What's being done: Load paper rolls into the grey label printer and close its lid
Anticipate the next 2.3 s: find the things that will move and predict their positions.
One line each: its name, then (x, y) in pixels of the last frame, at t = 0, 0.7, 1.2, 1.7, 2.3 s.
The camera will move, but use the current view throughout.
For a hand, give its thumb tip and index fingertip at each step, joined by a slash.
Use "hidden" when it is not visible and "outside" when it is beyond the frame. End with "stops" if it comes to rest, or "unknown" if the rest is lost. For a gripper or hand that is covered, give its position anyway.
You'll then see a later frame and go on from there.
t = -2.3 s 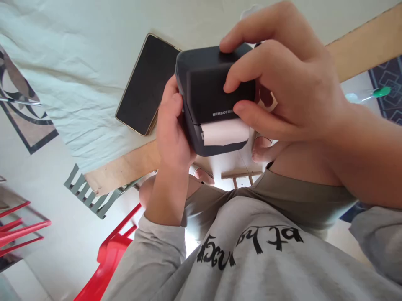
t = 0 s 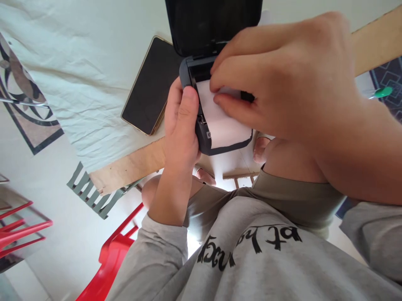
white paper roll with wide black core: (223, 107) hidden hidden (298, 29) (320, 9)
left hand: (175, 83)/(202, 77) (182, 95)/(207, 76) (199, 78)/(213, 76) (201, 75)/(211, 76) (197, 89)/(207, 75)

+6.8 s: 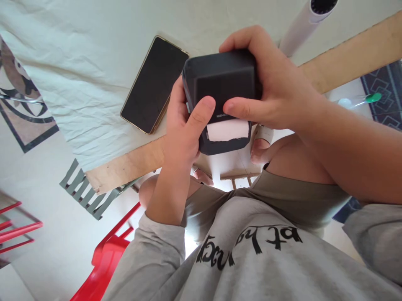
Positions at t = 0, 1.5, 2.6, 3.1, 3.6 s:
grey label printer: (221, 100) (216, 96) (220, 98) (225, 101) (213, 96)
white paper roll with narrow core: (227, 130) (223, 127) (223, 96) (231, 106) (299, 43)
left hand: (208, 101)/(203, 71) (149, 81)/(200, 75) (179, 79)/(208, 72) (197, 83)/(217, 78) (152, 69)/(200, 78)
right hand: (216, 108)/(213, 62) (221, 101)/(214, 45) (225, 95)/(220, 84) (227, 109)/(214, 81) (261, 22)/(259, 52)

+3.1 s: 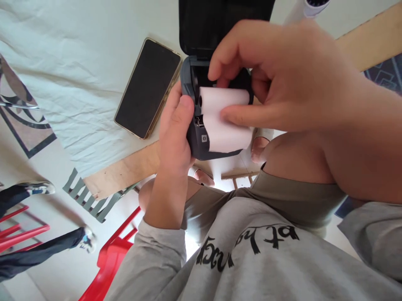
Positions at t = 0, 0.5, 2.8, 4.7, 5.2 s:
grey label printer: (217, 105) (205, 100) (208, 103) (208, 104) (207, 100)
white paper roll with wide black core: (305, 12) hidden (219, 76) (211, 104) (217, 123)
white paper roll with narrow core: (225, 109) (291, 42) hidden (253, 64) (253, 64)
left hand: (185, 89)/(208, 81) (138, 76)/(191, 82) (163, 99)/(192, 80) (200, 125)/(175, 66) (205, 121)/(182, 73)
right hand: (220, 113)/(206, 84) (247, 23)/(251, 53) (222, 104)/(196, 51) unknown

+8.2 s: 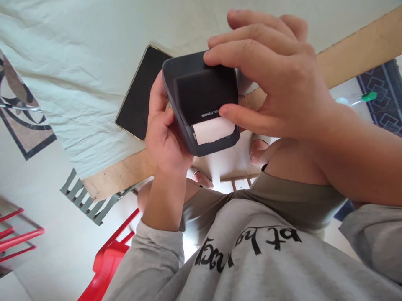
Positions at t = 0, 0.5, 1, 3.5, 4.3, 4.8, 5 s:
grey label printer: (203, 102) (206, 99) (206, 106) stops
white paper roll with wide black core: (214, 130) (213, 113) (211, 98) (297, 13) stops
white paper roll with narrow core: (244, 82) (244, 82) (244, 82) (244, 82) (257, 66) (259, 73) (252, 78)
left hand: (172, 98)/(176, 78) (163, 99)/(175, 73) (174, 108)/(175, 71) (177, 107)/(185, 77) (179, 104)/(186, 77) stops
right hand: (216, 109)/(197, 62) (227, 84)/(218, 55) (223, 71)/(222, 69) (261, 59)/(247, 30) (241, 81)/(237, 56) (254, 91)/(236, 60) (242, 85)/(236, 68)

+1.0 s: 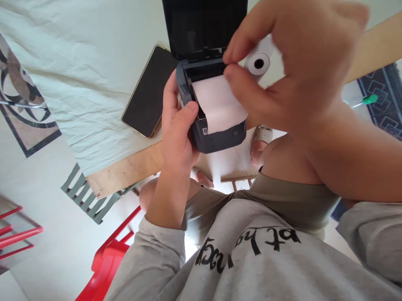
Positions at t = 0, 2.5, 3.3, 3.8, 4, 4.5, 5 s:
white paper roll with wide black core: (217, 96) (305, 14) stops
white paper roll with narrow core: (257, 65) (257, 65) (263, 66) (264, 72) (257, 78) (257, 66) (255, 74)
left hand: (182, 105)/(183, 69) (185, 103)/(193, 74) (187, 101)/(194, 75) (186, 100)/(196, 76) (188, 101)/(195, 75) (186, 103)/(193, 75) (185, 104)/(189, 72)
right hand: (232, 68)/(228, 68) (268, 59)/(253, 31) (246, 81)/(243, 56) (258, 90)/(241, 60) (247, 85)/(241, 68) (253, 85)/(238, 51) (250, 94)/(242, 62)

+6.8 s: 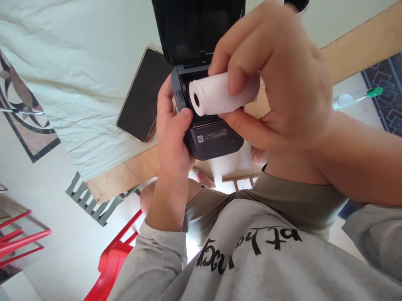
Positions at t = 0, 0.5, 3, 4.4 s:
white paper roll with narrow core: hidden (216, 91) (222, 131) (223, 134)
left hand: (185, 102)/(189, 87) (152, 60)/(183, 43) (208, 136)/(181, 86) (151, 98)/(160, 74)

